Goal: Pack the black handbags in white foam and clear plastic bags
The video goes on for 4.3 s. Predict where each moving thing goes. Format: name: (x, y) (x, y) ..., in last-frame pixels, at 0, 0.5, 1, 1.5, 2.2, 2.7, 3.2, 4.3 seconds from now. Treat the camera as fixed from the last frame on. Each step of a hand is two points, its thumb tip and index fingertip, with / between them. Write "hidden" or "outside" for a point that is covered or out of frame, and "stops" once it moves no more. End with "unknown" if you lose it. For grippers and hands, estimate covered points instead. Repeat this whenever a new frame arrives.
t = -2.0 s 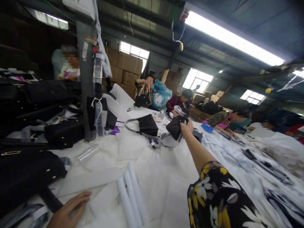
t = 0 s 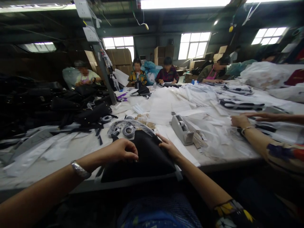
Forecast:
black handbag with gold clasp: (142, 158) (146, 157) (146, 155) (147, 155) (148, 150) (159, 152) (165, 157) (173, 158)
left hand: (139, 157)/(137, 159) (140, 157)/(135, 159) (140, 153)/(137, 156) (141, 161)/(135, 164) (158, 166)/(160, 165) (163, 158)/(164, 155) (163, 158)/(163, 156) (159, 161)/(161, 160)
right hand: (160, 146)/(155, 134) (158, 143)/(153, 133) (159, 143)/(153, 134) (159, 143)/(154, 133) (164, 158)/(159, 147) (163, 149)/(159, 142) (171, 146)/(162, 143) (170, 151)/(164, 146)

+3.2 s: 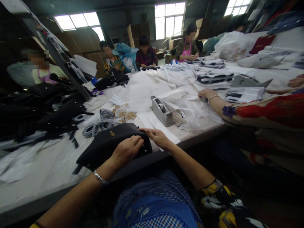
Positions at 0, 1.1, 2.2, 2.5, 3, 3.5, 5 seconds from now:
black handbag with gold clasp: (113, 146) (115, 144) (115, 145) (106, 149) (111, 149) (112, 148) (116, 146)
left hand: (142, 144)/(142, 143) (135, 149)/(138, 148) (105, 195)/(115, 191) outside/(91, 227) (98, 170)/(93, 172) (93, 173)/(94, 172) (108, 158)/(116, 146)
right hand: (146, 131)/(139, 130) (148, 136)/(143, 132) (150, 135)/(148, 130) (134, 140)/(130, 135) (136, 138)/(133, 133) (141, 136)/(139, 132) (135, 149)/(120, 143)

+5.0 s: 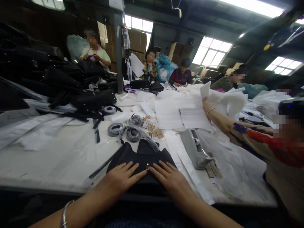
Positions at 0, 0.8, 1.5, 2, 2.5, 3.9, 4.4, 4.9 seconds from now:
thin white foam sheet: hidden (166, 112) (166, 112) (162, 110) (163, 109) (149, 163) (147, 159) (148, 159)
left hand: (130, 180)/(146, 171) (138, 185)/(152, 179) (138, 183)/(152, 178) unknown
right hand: (161, 184)/(149, 168) (168, 161)/(162, 158) (171, 141)/(170, 143) (164, 117)/(169, 114) (165, 113)/(164, 112) (145, 182)/(143, 165) (153, 177)/(147, 167) (153, 179)/(145, 171)

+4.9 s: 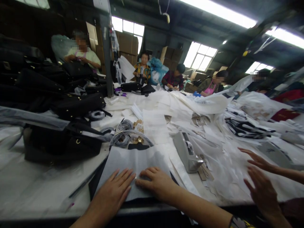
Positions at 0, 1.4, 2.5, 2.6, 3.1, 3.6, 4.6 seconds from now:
black handbag with gold clasp: (134, 174) (134, 177) (134, 173) (134, 172) (135, 175) (135, 168) (135, 163)
black handbag with wrapped handle: (62, 143) (170, 102) (248, 164) stops
thin white foam sheet: (134, 170) (137, 171) (134, 171) (135, 169) (136, 165) (136, 155) (135, 153)
left hand: (129, 187)/(137, 174) (129, 188)/(137, 175) (127, 192)/(136, 176) (127, 190)/(136, 174) (122, 196)/(130, 179) (128, 170)/(127, 171) (130, 159)/(129, 155)
right hand: (143, 188)/(135, 181) (195, 36)/(190, 46) (143, 193)/(137, 177) (143, 191)/(137, 175) (145, 195)/(137, 176) (136, 176)/(135, 174) (144, 158)/(143, 155)

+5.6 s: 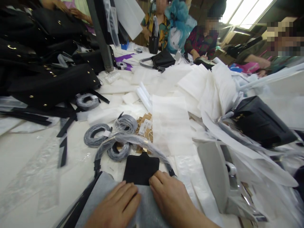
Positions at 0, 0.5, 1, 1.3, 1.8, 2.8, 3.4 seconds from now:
black handbag with gold clasp: (138, 206) (133, 223) outside outside outside outside outside
thin white foam sheet: (140, 206) (142, 224) outside outside outside outside outside
left hand: (135, 207)/(141, 194) outside/(148, 209) outside/(144, 216) outside outside outside outside
right hand: (156, 186)/(153, 189) (144, 158)/(146, 154) (149, 214)/(134, 210) outside/(133, 227) outside/(133, 225) outside/(132, 226) outside

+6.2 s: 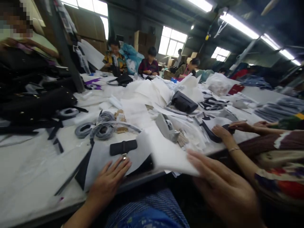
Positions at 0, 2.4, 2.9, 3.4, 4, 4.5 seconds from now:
black handbag with gold clasp: (116, 161) (119, 137) (119, 159) (124, 163) stops
thin white foam sheet: (116, 162) (105, 154) stops
folded white foam pad: hidden hidden (133, 153) (131, 153) (122, 159) (123, 158)
white foam roll: hidden (122, 69) (144, 189) (142, 165) hidden hidden

